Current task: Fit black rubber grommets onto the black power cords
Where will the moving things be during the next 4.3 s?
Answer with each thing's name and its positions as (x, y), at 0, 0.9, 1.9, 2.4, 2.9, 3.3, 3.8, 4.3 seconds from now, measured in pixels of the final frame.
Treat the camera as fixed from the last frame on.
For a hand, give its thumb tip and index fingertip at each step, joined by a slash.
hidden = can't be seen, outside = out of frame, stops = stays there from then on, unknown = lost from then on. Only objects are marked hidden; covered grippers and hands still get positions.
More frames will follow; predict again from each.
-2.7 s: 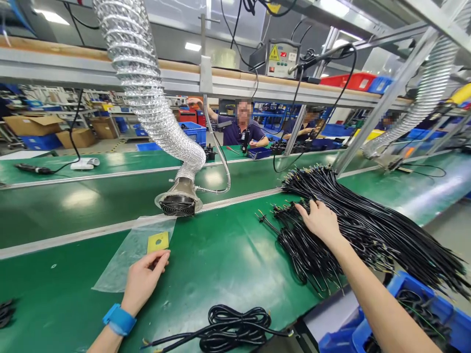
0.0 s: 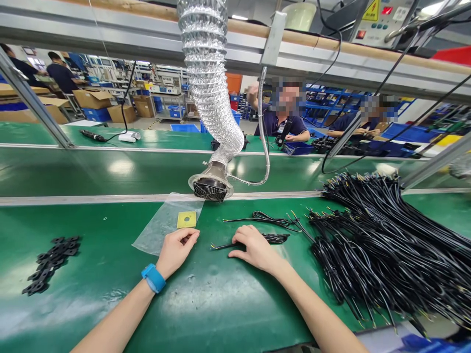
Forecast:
coiled black power cord: (261, 240) (238, 227) (235, 225) (244, 233) (251, 232) stops
left hand: (198, 233)/(200, 235) (200, 238)/(203, 241) (99, 223)/(100, 226) (109, 217)/(113, 218) (210, 220)/(215, 223) (210, 230)/(215, 224) stops
right hand: (228, 252)/(234, 246) (204, 217)/(198, 217) (200, 222)/(196, 222) (212, 231)/(208, 235) (229, 233)/(225, 237) (224, 237)/(221, 241) (222, 238)/(221, 243) (221, 240)/(219, 242)

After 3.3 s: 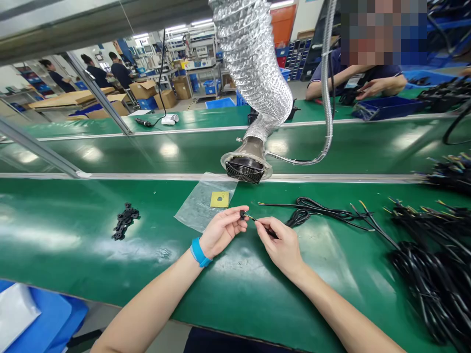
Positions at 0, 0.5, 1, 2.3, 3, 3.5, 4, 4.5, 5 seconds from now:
coiled black power cord: (288, 222) (286, 222) (287, 222) (289, 226) (289, 225) (289, 226) (277, 235) (292, 261) (323, 287)
coiled black power cord: (318, 209) (318, 209) (318, 209) (318, 209) (318, 209) (318, 209) (318, 209) (318, 209) (329, 210)
black rubber grommet: (243, 215) (242, 215) (242, 214) (251, 228) (250, 226) (251, 225) (244, 218) (247, 251) (247, 262)
left hand: (242, 214)/(248, 208) (242, 214)/(247, 207) (243, 213)/(247, 207) (249, 228)/(256, 209) (247, 227)/(249, 202) (247, 229)/(249, 202) (244, 223)/(252, 212) (246, 261)/(249, 252) (131, 215)/(135, 216)
right hand: (258, 223)/(255, 227) (256, 224)/(254, 229) (255, 227)/(252, 228) (254, 225)/(252, 236) (255, 226)/(250, 232) (254, 225)/(251, 233) (260, 238)/(260, 224) (278, 254)/(301, 269) (279, 205)/(280, 205)

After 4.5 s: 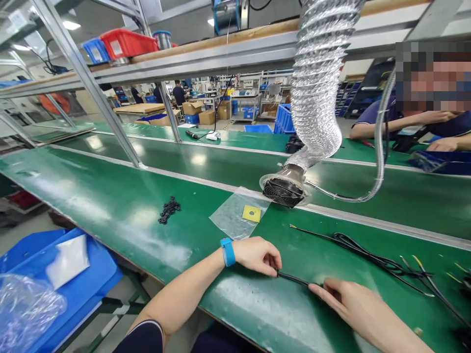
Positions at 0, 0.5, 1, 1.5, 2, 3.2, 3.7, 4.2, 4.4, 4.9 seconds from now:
coiled black power cord: (327, 290) (363, 326) stops
coiled black power cord: (364, 253) (372, 255) (317, 245) (310, 249) (310, 249) (307, 247) (305, 245) (308, 246) (311, 247) (301, 238)
black rubber grommet: (275, 270) (274, 280) stops
black rubber grommet: hidden hidden hidden (221, 190) (245, 207) (254, 217) stops
left hand: (276, 277)/(280, 270) (177, 207)/(177, 209) unknown
right hand: (309, 282)/(334, 306) (312, 236)/(313, 235) (276, 212)/(272, 212) (263, 217)/(258, 218) (268, 212)/(264, 215) (262, 217)/(258, 219) (257, 218)/(253, 225) (257, 218)/(254, 219) (257, 218)/(254, 222) (260, 217)/(255, 223)

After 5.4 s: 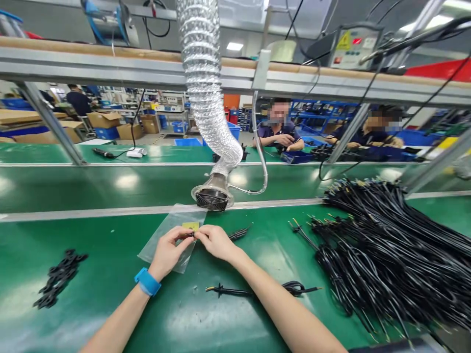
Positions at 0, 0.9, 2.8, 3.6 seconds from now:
coiled black power cord: (283, 289) (266, 296) hidden hidden
coiled black power cord: (233, 236) (274, 267) hidden hidden
black rubber grommet: (193, 234) (222, 255) hidden hidden
large pile of black power cords: (386, 250) (386, 250) (386, 250) (401, 253)
left hand: (193, 237)/(193, 234) (200, 243)/(200, 242) (272, 293)/(268, 277) (358, 330)/(381, 278)
right hand: (195, 233)/(195, 243) (231, 268)/(243, 260) (422, 233)/(421, 230) (452, 265)/outside

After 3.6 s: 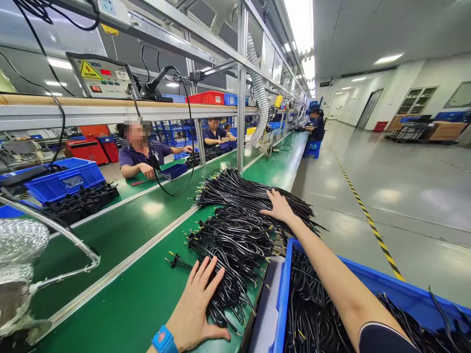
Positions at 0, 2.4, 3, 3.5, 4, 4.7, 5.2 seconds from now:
large pile of black power cords: (239, 224) (257, 201) (247, 203) (252, 209) stops
bundle of coiled black cords: hidden hidden hidden hidden hidden (344, 293) outside
left hand: (231, 337)/(225, 268) (251, 238)/(254, 216) (252, 260)/(247, 223) (237, 265)/(233, 239) (230, 293)/(227, 265) (222, 301)/(221, 283) (128, 334)/(167, 331)
right hand: (261, 209)/(267, 191) (271, 192)/(268, 184) unknown

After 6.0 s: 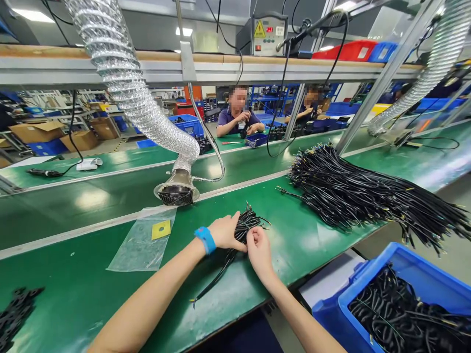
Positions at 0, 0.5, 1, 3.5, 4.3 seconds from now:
bundle of coiled black cords: hidden hidden hidden (390, 322) (402, 271)
left hand: (246, 248)/(244, 217) (240, 250)/(248, 219) (238, 249)/(246, 223) (249, 257)/(254, 233) (253, 307)/(260, 288)
right hand: (248, 230)/(249, 236) (259, 210)/(264, 218) (300, 203)/(299, 207) (376, 304)/(390, 315) (400, 286)/(412, 234)

